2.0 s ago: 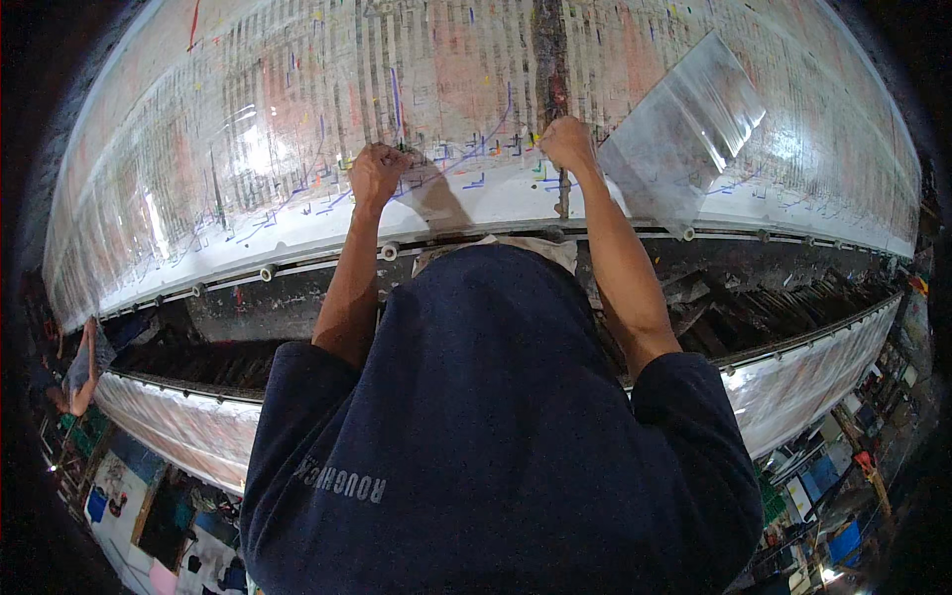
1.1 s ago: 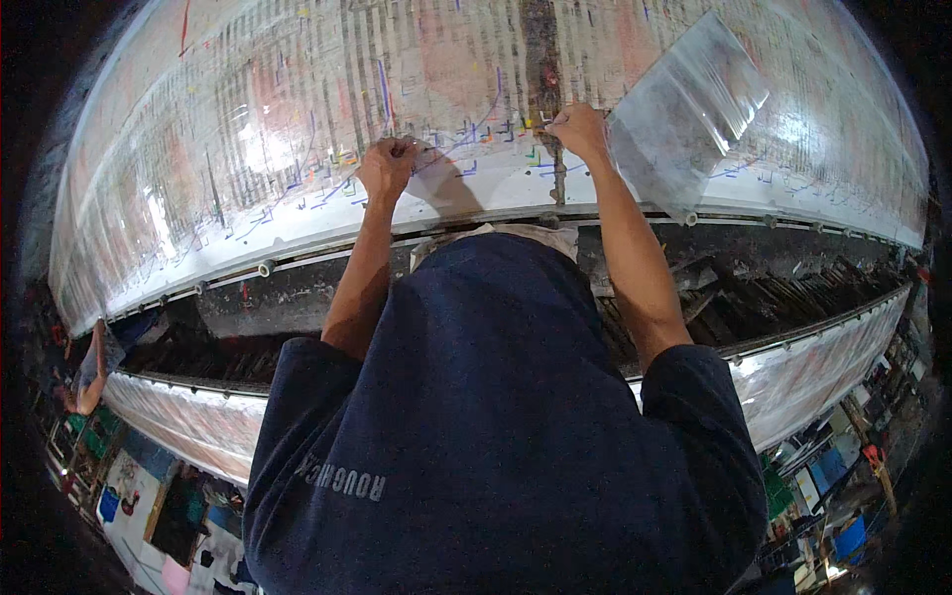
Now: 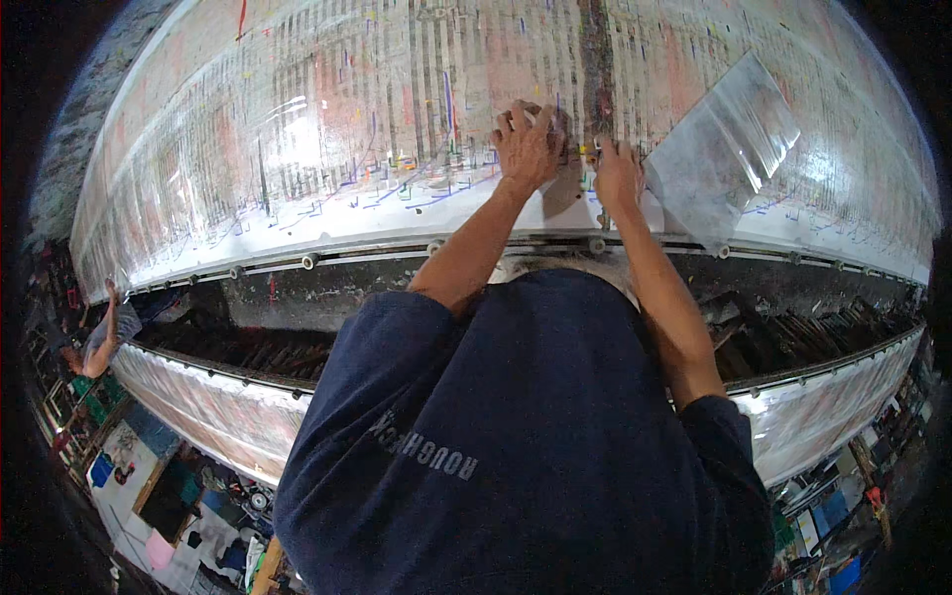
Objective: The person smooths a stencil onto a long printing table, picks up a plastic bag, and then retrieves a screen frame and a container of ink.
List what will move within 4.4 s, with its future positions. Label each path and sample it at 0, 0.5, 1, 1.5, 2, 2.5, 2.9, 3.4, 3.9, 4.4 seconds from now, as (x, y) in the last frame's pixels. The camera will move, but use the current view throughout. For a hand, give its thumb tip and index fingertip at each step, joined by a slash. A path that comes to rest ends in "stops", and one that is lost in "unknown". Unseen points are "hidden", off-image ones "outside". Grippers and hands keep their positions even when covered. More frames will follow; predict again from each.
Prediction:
stack of clear plastic bags: (723, 149) (715, 146) (734, 138) (860, 192) (833, 165) (825, 155) (821, 155) (829, 165) stops
left hand: (552, 148)/(549, 112) (556, 110)/(549, 81) (664, 157)/(639, 139) (822, 199)/(835, 176) (792, 181)/(796, 153) (787, 182)/(788, 156) (785, 165)/(774, 157) (780, 180)/(776, 177) (821, 125)/(826, 149) (690, 120)/(686, 114)
right hand: (603, 167)/(604, 138) (719, 211)/(745, 212) (720, 212)/(725, 199) (849, 233)/(865, 206) (820, 215)/(828, 202) (801, 208)/(812, 197) (799, 215)/(812, 197) (863, 170)/(860, 172) unknown

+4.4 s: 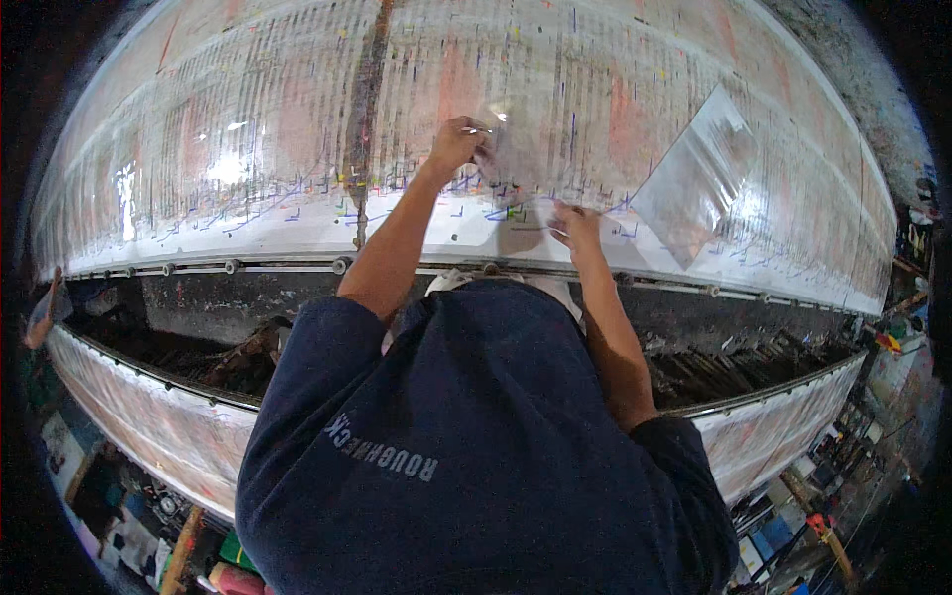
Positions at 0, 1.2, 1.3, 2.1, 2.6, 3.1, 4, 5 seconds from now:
clear plastic bag: (521, 167) (494, 140) (492, 141) (458, 141) stops
left hand: (485, 135)/(486, 130) (433, 156)/(425, 153) (428, 155)/(420, 151) (397, 158)/(385, 158) (392, 165)/(380, 166) (383, 164)/(375, 162) (386, 159)/(377, 161) (393, 167)/(384, 171)
right hand: (555, 204)/(557, 207) (546, 201)/(552, 200) (541, 200)/(547, 199) (512, 198)/(518, 197) stops

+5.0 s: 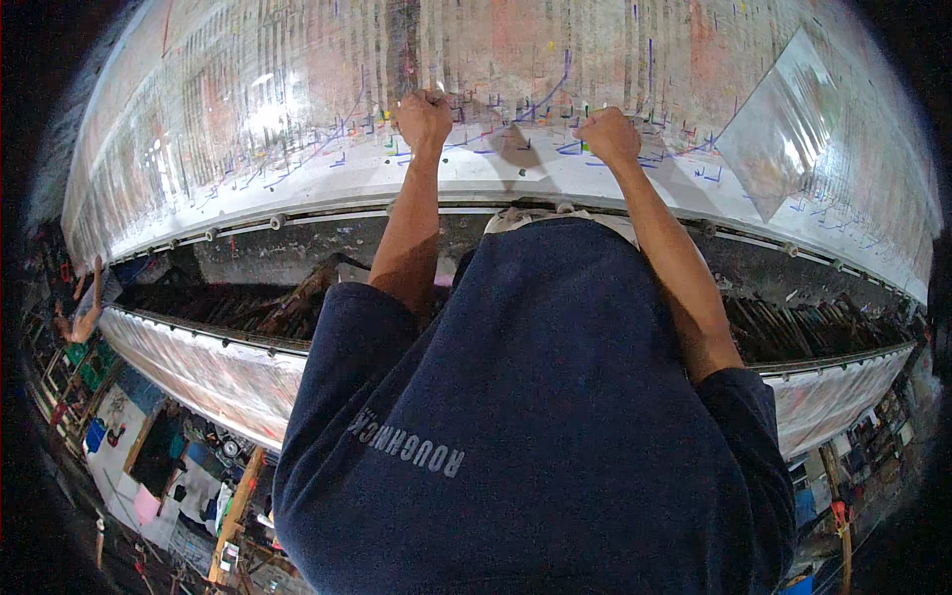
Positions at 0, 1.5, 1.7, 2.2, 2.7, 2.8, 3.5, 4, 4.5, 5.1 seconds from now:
stack of clear plastic bags: (778, 126) (805, 120) (867, 164) (834, 160) (829, 158) (830, 160) (813, 153) (835, 169) stops
clear plastic bag: hidden hidden hidden hidden hidden hidden (869, 168) hidden (731, 96) (654, 71)
left hand: (446, 98)/(436, 102) (738, 120)/(736, 98) (823, 146)/(832, 124) (787, 159)/(798, 137) (779, 157)/(794, 136) (779, 157)/(798, 138) (788, 168)/(775, 145) (847, 133)/(841, 151) (716, 75)/(706, 56) (592, 93)/(575, 90)
right hand: (580, 133)/(591, 130) (790, 176)/(796, 161) (865, 209)/(869, 191) (803, 212)/(814, 212) (795, 214)/(811, 215) (798, 215)/(811, 216) (889, 190)/(883, 192) unknown

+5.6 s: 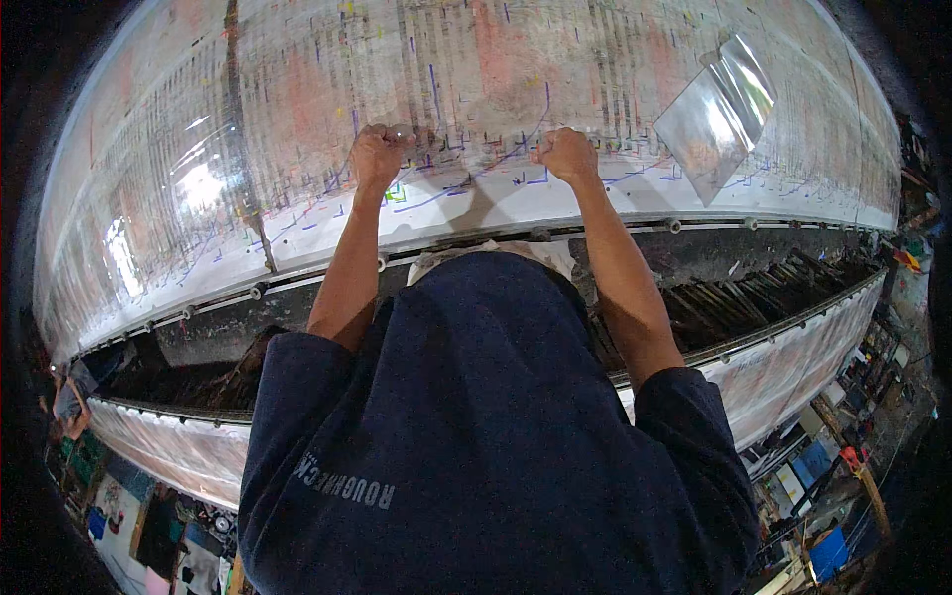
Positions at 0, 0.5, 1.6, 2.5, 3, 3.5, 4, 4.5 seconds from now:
stack of clear plastic bags: (716, 119) (716, 119) (716, 119) (766, 99) (818, 118) (755, 117) (765, 121) (767, 118)
clear plastic bag: (473, 92) (472, 93) (545, 74) hidden hidden hidden hidden hidden
left hand: (411, 140)/(392, 142) (411, 141)/(393, 142) (477, 120)/(457, 88) (706, 84)/(690, 75) (781, 114)/(787, 89) (712, 134)/(717, 108) (722, 127)/(712, 120) (727, 131)/(715, 126)
right hand: (530, 159)/(548, 153) (533, 155)/(551, 149) (615, 161)/(624, 149) (778, 115)/(772, 102) (823, 166)/(822, 156) (735, 180)/(751, 179) (735, 167)/(752, 152) (736, 142)/(733, 137)

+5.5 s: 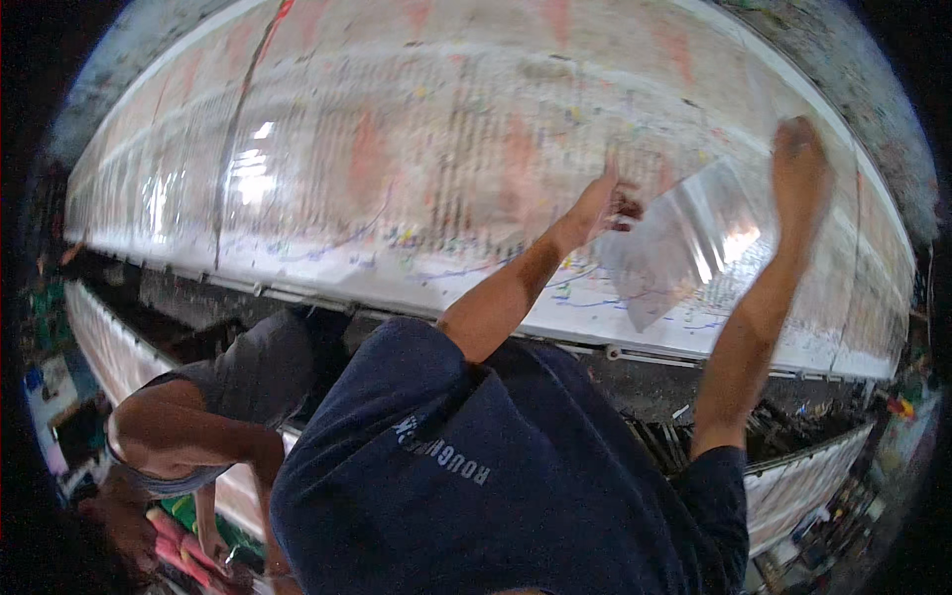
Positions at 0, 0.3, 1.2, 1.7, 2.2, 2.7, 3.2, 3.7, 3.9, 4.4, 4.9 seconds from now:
clear plastic bag: (766, 112) (549, 168) (477, 203) (475, 203) (472, 205) (470, 204) (473, 198) (518, 172) hidden hidden hidden
left hand: (622, 176)/(629, 191) (520, 192)/(518, 182) (418, 235)/(404, 234) (414, 239)/(398, 238) (415, 242)/(398, 241) (416, 243)/(399, 241) (415, 238)/(400, 227) (483, 210)/(479, 162) (478, 195)/(475, 148) (646, 424)/(652, 417) (690, 399)/(690, 389)
right hand: (780, 130)/(782, 131) (553, 225)/(567, 217) (515, 270)/(525, 270) (518, 271)/(523, 270) (515, 271)/(526, 271) (517, 270)/(526, 270) (521, 266)/(526, 267) (504, 273)/(521, 255) (525, 300)/(539, 281) (668, 476)/(671, 473) (607, 509)/(606, 508)

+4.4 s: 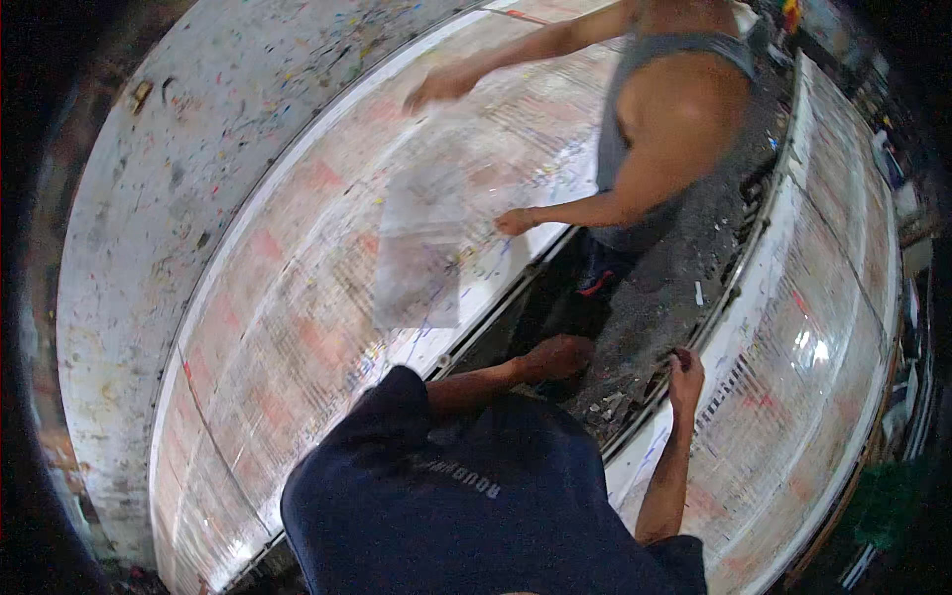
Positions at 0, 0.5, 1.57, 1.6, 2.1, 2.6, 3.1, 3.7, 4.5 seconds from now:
left hand: (579, 360)/(582, 348) (645, 286)/(635, 282) (715, 203)/(710, 200) (719, 197)/(713, 195) (728, 99)/(729, 106) (726, 6)/(738, 18) outside (742, 1)/(739, 6) (776, 17)/(778, 22)
right hand: (672, 359)/(677, 352) (678, 446)/(680, 445) (797, 256)/(798, 258) (797, 235)/(798, 238) (751, 80)/(751, 81) (735, 24)/(733, 19) (811, 60)/(812, 64) (776, 19)/(772, 24) (780, 25)/(779, 29)

